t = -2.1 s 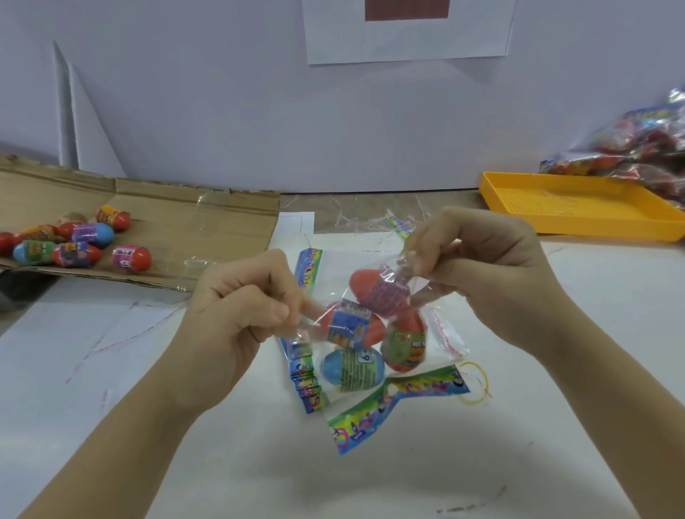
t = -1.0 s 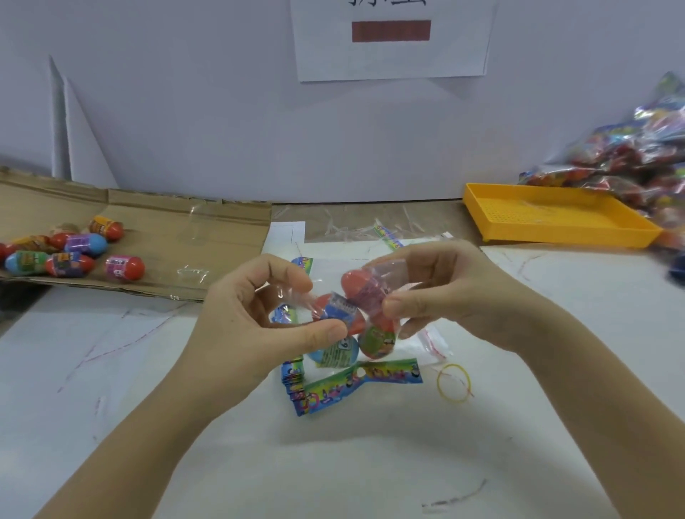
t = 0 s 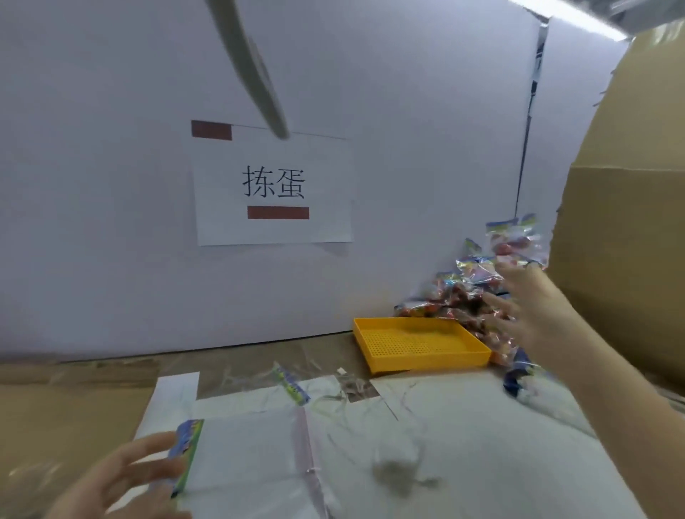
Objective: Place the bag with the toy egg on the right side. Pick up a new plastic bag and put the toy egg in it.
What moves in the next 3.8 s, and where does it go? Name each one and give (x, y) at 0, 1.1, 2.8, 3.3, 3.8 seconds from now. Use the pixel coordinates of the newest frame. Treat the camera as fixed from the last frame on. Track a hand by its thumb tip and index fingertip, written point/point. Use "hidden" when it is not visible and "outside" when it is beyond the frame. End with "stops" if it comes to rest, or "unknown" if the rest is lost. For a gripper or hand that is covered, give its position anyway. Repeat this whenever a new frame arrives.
clear plastic bag with colorful header: hidden outside outside (54, 459) (111, 485)
left hand: (136, 467)/(162, 443) (157, 458)/(176, 443) outside unknown
right hand: (489, 272)/(496, 261) (234, 488)/(196, 483) (82, 347)/(66, 330) unknown

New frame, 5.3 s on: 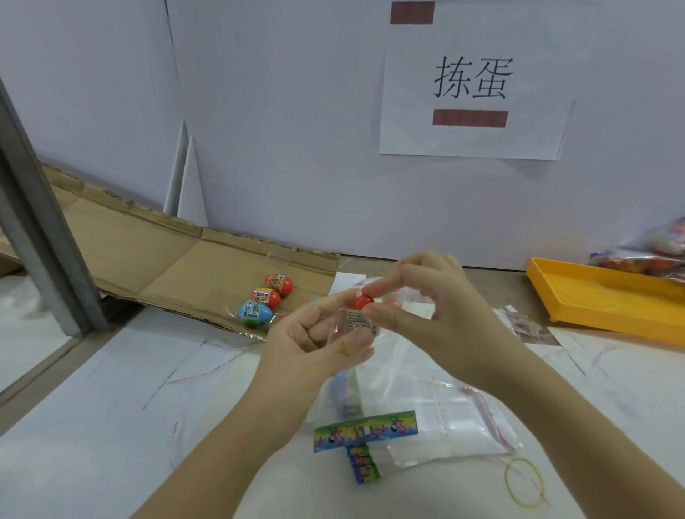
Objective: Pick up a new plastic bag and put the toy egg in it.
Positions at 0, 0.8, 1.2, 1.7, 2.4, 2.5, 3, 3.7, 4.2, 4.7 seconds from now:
clear plastic bag with colorful header: (362, 364) (331, 297) (292, 284) (299, 294) (341, 313) (341, 315) (345, 322) (351, 348) (342, 334) (318, 331)
red toy egg with green label: (358, 317) (324, 306) (282, 301) (295, 312) (324, 331) (325, 331) (331, 339) (342, 368) (336, 356) (317, 348)
red toy egg with pink label: hidden hidden hidden (382, 249) (368, 251) (372, 253) (370, 270) (373, 308) (367, 303) (340, 305)
left hand: (371, 341)/(368, 292) (350, 325)/(354, 308) (310, 303)/(311, 294) (332, 323)/(313, 278) (359, 357)/(349, 292) (361, 358)/(349, 294) (361, 345)/(357, 303) (348, 317)/(368, 314) (346, 311)/(357, 297) (311, 288)/(331, 298)
right hand: (372, 313)/(361, 301) (380, 277)/(370, 278) (374, 326)/(362, 296) (370, 242)/(380, 231) (364, 246)/(358, 231) (373, 248)/(365, 229) (361, 268)/(347, 267) (352, 288)/(336, 303) (334, 282)/(342, 293) (328, 313)/(319, 289)

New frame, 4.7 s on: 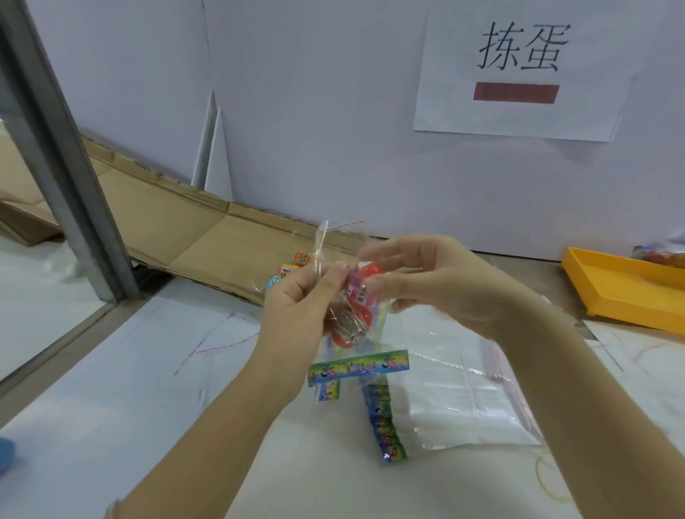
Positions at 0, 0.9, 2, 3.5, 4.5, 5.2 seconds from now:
clear plastic bag with colorful header: (351, 308) (359, 274) (336, 279) (370, 317) (339, 306) (356, 311)
red toy egg with green label: (349, 325) (350, 299) hidden hidden (334, 332) hidden
red toy egg with pink label: (364, 287) (386, 285) hidden (381, 338) (363, 317) (367, 341)
red toy egg with orange label: hidden hidden hidden (372, 269) (349, 287) (363, 297)
red toy egg with blue label: (419, 282) (419, 282) hidden hidden (412, 285) (410, 196)
left hand: (345, 265)/(365, 276) (393, 325)/(379, 286) (353, 279)/(368, 268) (389, 287)/(398, 300) (353, 278)/(345, 269) (385, 329)/(370, 274)
right hand: (366, 290)/(353, 266) (375, 256)/(373, 224) (342, 296)/(341, 282) (361, 267)/(371, 252) (410, 292)/(397, 260) (406, 182)/(408, 158)

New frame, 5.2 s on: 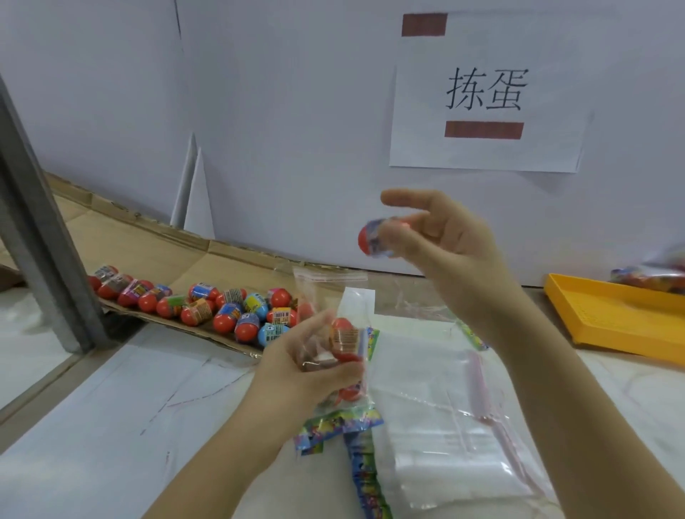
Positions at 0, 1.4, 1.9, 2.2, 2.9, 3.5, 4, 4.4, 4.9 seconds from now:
clear plastic bag with colorful header: (336, 355) (306, 340) (276, 332) (311, 345) (331, 383) (337, 384) (320, 371) (310, 365) (320, 362)
red toy egg with green label: hidden (299, 363) (272, 357) (297, 373) (318, 409) (322, 418) (302, 401) (290, 393) (303, 394)
red toy egg with pink label: (348, 387) (325, 355) (303, 341) (332, 362) (353, 404) (354, 411) (345, 398) (330, 388) (342, 386)
red toy egg with orange label: (344, 338) (316, 317) (293, 306) (329, 313) (357, 363) (362, 362) (347, 348) (326, 344) (342, 339)
red toy egg with blue label: (383, 238) (297, 337) (272, 325) (304, 339) (329, 370) (335, 381) (316, 366) (302, 359) (315, 358)
thin clear adhesive backing strip: hidden hidden hidden hidden (314, 284) (361, 286) (410, 288) (446, 315) hidden
left hand: (367, 375)/(350, 314) (291, 296)/(314, 296) (272, 285)/(278, 298) (307, 304)/(329, 303) (311, 311)/(320, 272) (319, 325)/(341, 290) (292, 312)/(300, 286) (275, 307)/(281, 280) (288, 304)/(288, 270)
right hand: (376, 228)/(377, 203) (345, 252)/(332, 253) (341, 338)/(333, 310) (326, 286)/(317, 291) (323, 288)/(319, 284) (384, 263)/(386, 269) (445, 282)/(448, 286) (467, 321)/(465, 328) (466, 284)/(462, 278)

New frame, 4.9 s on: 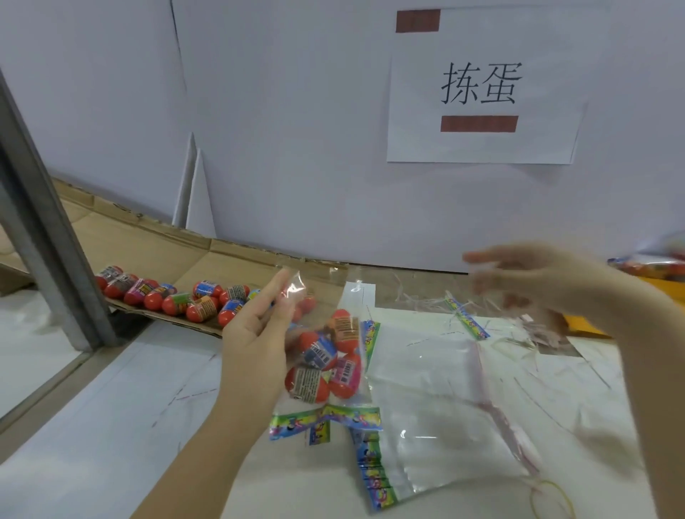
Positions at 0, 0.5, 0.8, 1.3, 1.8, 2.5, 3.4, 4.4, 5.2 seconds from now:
clear plastic bag with colorful header: (323, 353) (337, 344) (334, 336) (334, 337) (346, 349) (357, 349) (360, 348) (320, 309) (334, 311)
red toy egg with green label: (307, 384) (320, 372) (318, 367) (314, 359) (326, 365) (340, 367) (341, 370) (310, 282) (315, 301)
red toy egg with pink label: (345, 376) (359, 367) (359, 358) (355, 351) (369, 354) (380, 352) (380, 358) hidden (357, 311)
red toy egg with orange label: (344, 331) (363, 335) (355, 315) (353, 310) (366, 310) (376, 308) (378, 314) (322, 330) (355, 344)
red toy egg with blue label: (318, 350) (333, 345) (328, 334) (327, 328) (338, 331) (349, 332) (351, 333) hidden (327, 339)
left hand: (291, 298)/(290, 265) (320, 308)/(327, 287) (299, 301)/(310, 290) (294, 298)/(304, 285) (302, 311)/(310, 300) (301, 317)/(316, 335) (342, 344)/(333, 321) (303, 287)/(324, 298) (337, 324)/(331, 310)
right hand: (463, 274)/(460, 269) (338, 304)/(326, 313) (351, 290)/(344, 282) (365, 296)/(365, 291) (390, 297)/(389, 290) (401, 295)/(404, 290) (390, 315)/(358, 283) (347, 321)/(317, 302) (347, 296)/(336, 291)

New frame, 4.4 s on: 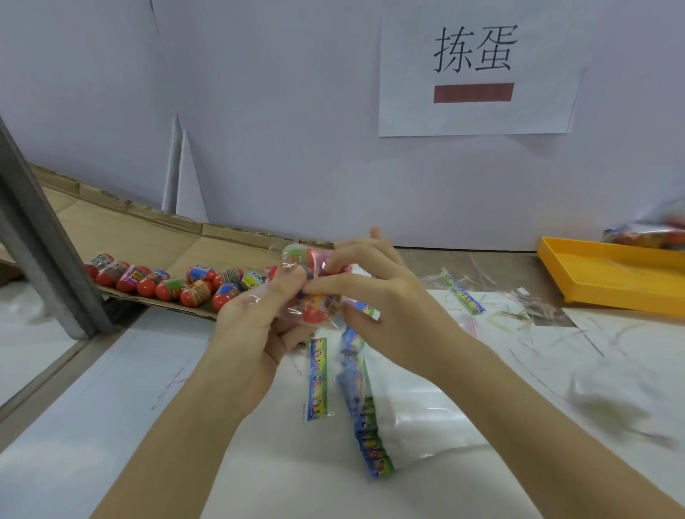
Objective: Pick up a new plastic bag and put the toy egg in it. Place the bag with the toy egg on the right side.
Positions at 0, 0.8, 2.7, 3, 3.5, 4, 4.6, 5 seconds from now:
clear plastic bag with colorful header: (312, 287) (326, 288) hidden hidden hidden hidden hidden hidden
clear plastic bag with colorful header: hidden hidden (423, 363) (406, 377) (393, 337) (413, 321) (417, 351) (410, 378)
red toy egg with green label: (301, 260) (307, 279) hidden hidden hidden hidden hidden hidden
red toy egg with orange label: (315, 308) (348, 320) hidden hidden hidden hidden hidden hidden
left hand: (294, 265)/(316, 276) (329, 301)/(324, 288) (385, 385)/(399, 348) (389, 378)/(392, 355) (368, 332)/(368, 327) (338, 325)/(335, 315) (407, 348)/(368, 275) (374, 329)/(377, 325)
right hand: (341, 298)/(309, 281) (339, 272)/(328, 269) (458, 348)/(449, 317) (410, 364)/(401, 332) (439, 347)/(469, 258) (497, 288)/(486, 284) (460, 332)/(476, 326) (435, 384)/(444, 366)

